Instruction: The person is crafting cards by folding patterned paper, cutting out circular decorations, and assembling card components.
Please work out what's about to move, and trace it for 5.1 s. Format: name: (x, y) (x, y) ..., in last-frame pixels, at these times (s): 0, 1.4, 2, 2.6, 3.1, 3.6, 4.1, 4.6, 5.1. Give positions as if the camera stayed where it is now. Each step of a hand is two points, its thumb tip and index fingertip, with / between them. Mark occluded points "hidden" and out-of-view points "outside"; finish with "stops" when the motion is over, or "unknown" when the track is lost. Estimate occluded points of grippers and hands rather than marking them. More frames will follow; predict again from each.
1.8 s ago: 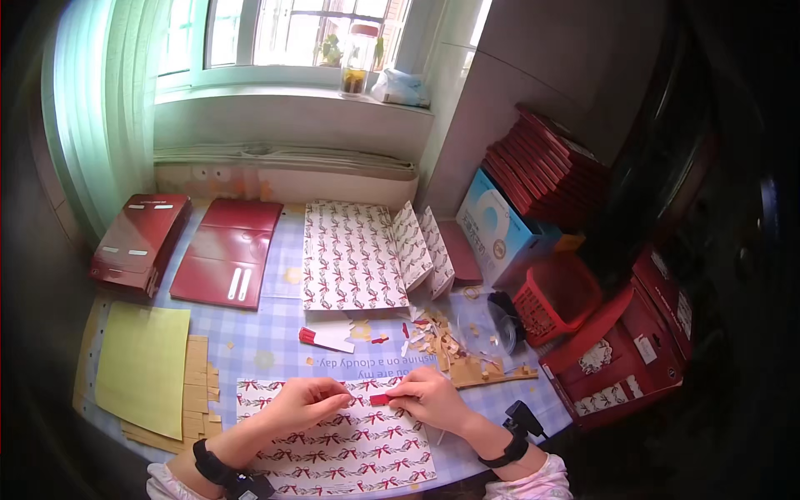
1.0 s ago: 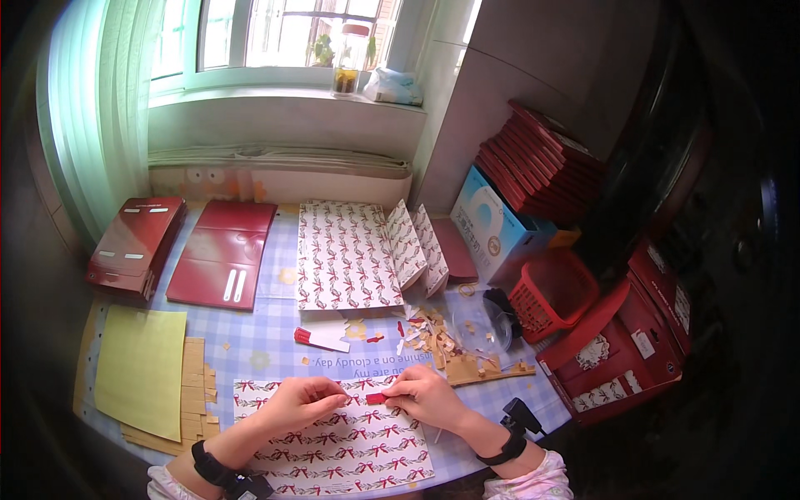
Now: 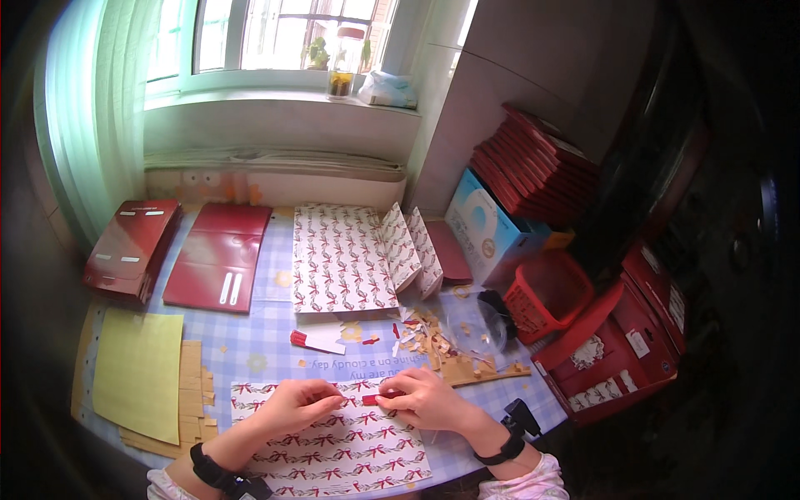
small red label strip: (374, 400) (373, 400) (374, 398) (378, 391) (383, 391) (384, 389) (385, 388) (392, 397) (362, 408)
right hand: (395, 411)/(382, 404) (384, 401)/(394, 405) (386, 400)/(390, 402) (387, 396)/(391, 395) (390, 395)/(390, 393) (391, 394)/(391, 391) (391, 394)/(391, 390) (397, 388)/(399, 383) (368, 420)/(371, 413)

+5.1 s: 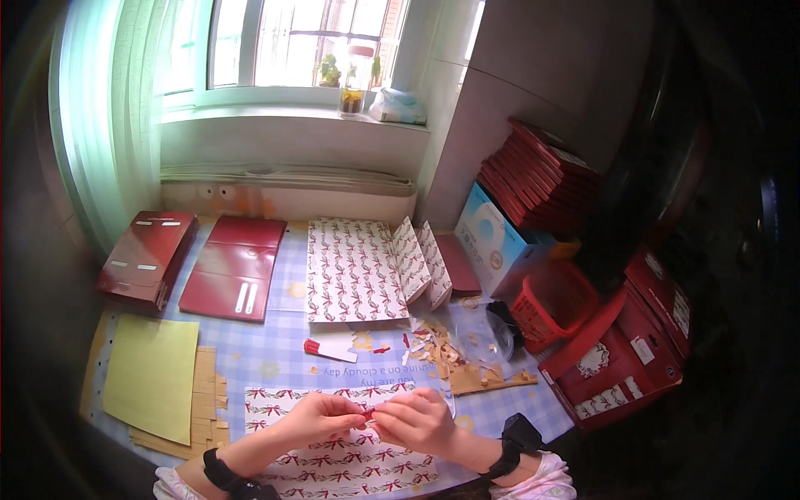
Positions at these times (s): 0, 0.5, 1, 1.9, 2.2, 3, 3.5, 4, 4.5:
ribbon-patterned paper sheet: (341, 449) (341, 449) (341, 449) (341, 449) (341, 449) (341, 449) (341, 449) (346, 438) (343, 379)
small red label strip: (370, 414) (371, 414) (386, 405) (386, 407) (387, 406) (386, 405) (390, 402) (390, 402) (426, 358)
left hand: (360, 417)/(365, 419) (357, 416)/(367, 415) (352, 412)/(355, 411) (358, 421)/(361, 411) (380, 439)/(386, 409) (384, 445)/(388, 407) (329, 433)/(309, 380) (321, 420)/(307, 383) (288, 350)/(236, 299)
right hand: (376, 424)/(379, 418) (380, 420)/(379, 407) (399, 411)/(397, 399) (398, 411)/(396, 402) (396, 411)/(395, 402) (397, 410)/(395, 402) (413, 388)/(405, 374) (405, 405)/(405, 364) (429, 375)/(429, 349)

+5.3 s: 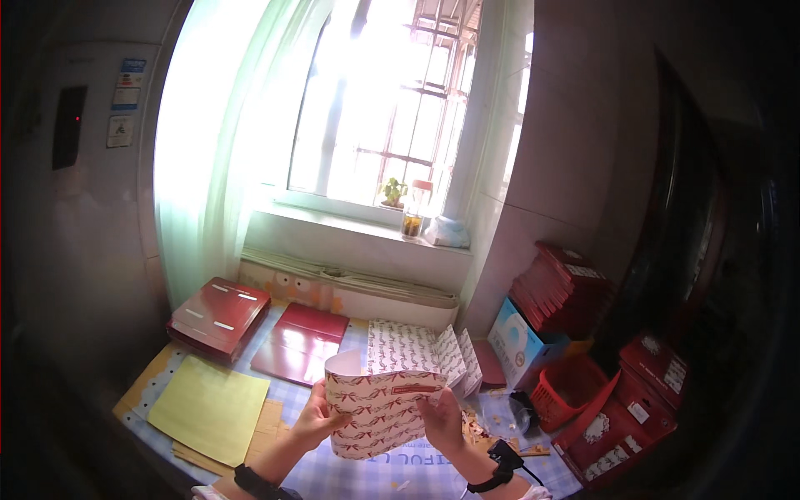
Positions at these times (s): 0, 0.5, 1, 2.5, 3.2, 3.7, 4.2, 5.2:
ribbon-patterned paper sheet: (378, 407) (383, 406) (378, 397) (379, 434) (381, 399) (366, 385) (392, 414) (375, 381)
small red label strip: (414, 389) (411, 379) (403, 366) hidden hidden hidden hidden hidden
left hand: (350, 417)/(337, 377) (339, 405)/(355, 399) (339, 405)/(359, 398) (351, 423)/(351, 420) (340, 409)/(348, 400) (332, 399)/(339, 399) (363, 426)/(369, 415) (318, 386)/(327, 387)
right hand: (419, 403)/(421, 392) (417, 396)/(425, 378) (370, 434)/(405, 388) (395, 437)/(401, 432) (413, 408)/(413, 405) (378, 433)/(380, 409) (379, 431)/(375, 417) (417, 399)/(410, 402)

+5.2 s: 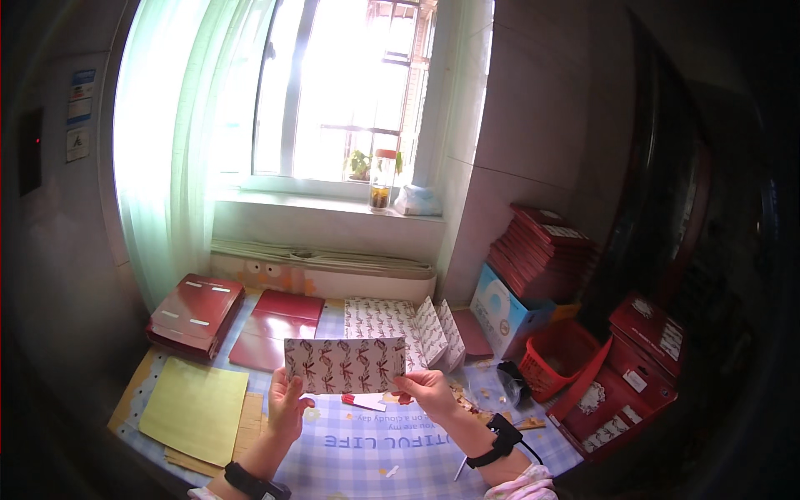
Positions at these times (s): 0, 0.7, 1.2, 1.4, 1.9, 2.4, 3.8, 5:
ribbon-patterned paper sheet: (345, 365) (424, 325) (439, 328) (436, 329) (427, 334) stops
left hand: (291, 375)/(302, 375) (299, 377)/(309, 377) (317, 389)/(325, 390) (321, 390)/(329, 391) (321, 390)/(326, 386) (259, 387)/(256, 383) (252, 423)/(240, 405) (234, 365)/(231, 372)
right hand: (396, 379)/(390, 382) (432, 359)/(443, 336) (436, 365)/(438, 346) (434, 363)/(437, 345) (399, 382)/(399, 375) (301, 444)/(297, 438) (266, 443)/(262, 438) (239, 481)/(217, 474)

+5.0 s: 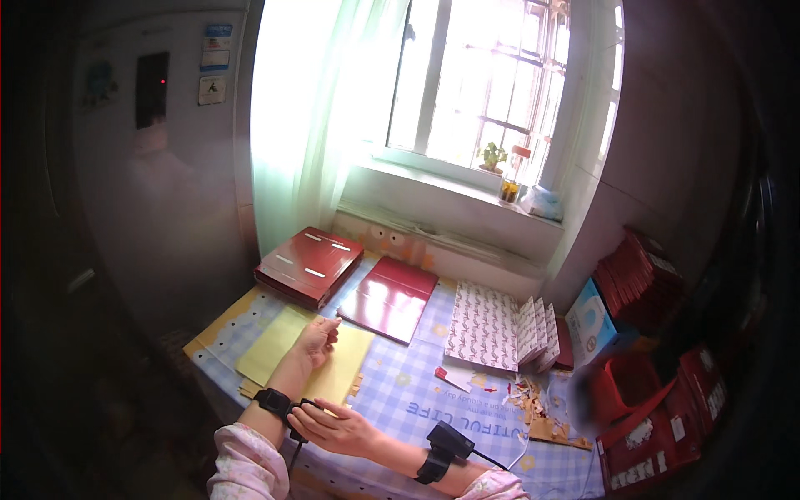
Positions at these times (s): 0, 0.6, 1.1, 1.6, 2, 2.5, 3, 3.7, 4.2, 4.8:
yellow paper sheet: (304, 357) (304, 357) (304, 357) (304, 357) (310, 360) (297, 356) (284, 350) stops
small adhesive tape strip: hidden hidden hidden hidden hidden hidden hidden (337, 402) (342, 395) (410, 379)
left hand: (338, 319)/(332, 325) (351, 348)/(351, 346) (344, 314)/(339, 314) (348, 370)/(344, 352) (353, 406)/(352, 363) (319, 391)/(314, 357) (328, 396)/(331, 356) (333, 402)/(335, 355) (334, 403)/(337, 355) (393, 390)/(394, 378)
right hand: (309, 426)/(292, 415) (311, 429)/(295, 418) (310, 428)/(295, 416) (373, 399)/(369, 396) (365, 403)/(364, 398) (346, 423)/(339, 412) (343, 402)/(347, 398) (339, 400)/(345, 400) (344, 394)/(345, 390) (422, 381)/(417, 380)

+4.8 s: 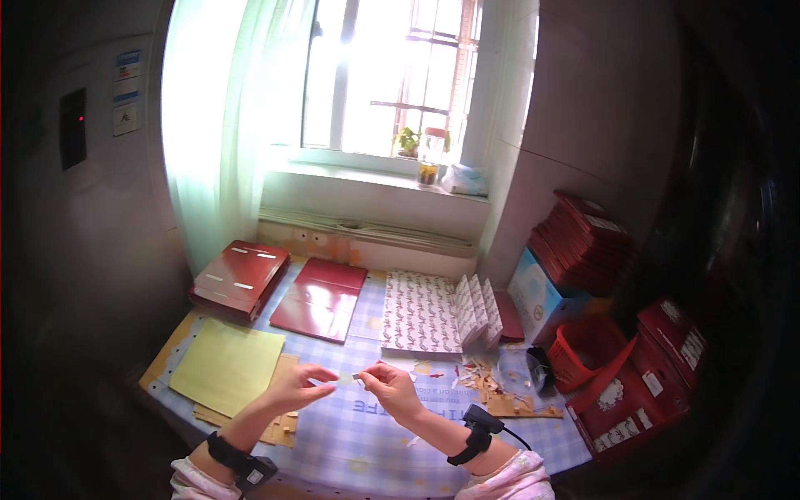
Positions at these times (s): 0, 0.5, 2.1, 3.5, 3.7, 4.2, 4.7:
small adhesive tape strip: (349, 377) (438, 375) (461, 363) (465, 366) (466, 366) (419, 401) (398, 405)
second ribbon-patterned paper sheet: (421, 312) (421, 312) (422, 307) (365, 429) stops
left hand: (334, 391)/(334, 379) (432, 383)/(433, 380) (393, 338)/(389, 337) (410, 488)/(435, 452) (355, 455)/(376, 405) (370, 455)/(380, 405) (378, 422)/(378, 398)
right hand: (361, 378)/(357, 378) (442, 375)/(439, 376) (470, 369)/(467, 369) (470, 368)/(468, 369) (470, 370)/(468, 371) (424, 412)/(428, 410) (416, 419)/(417, 415)

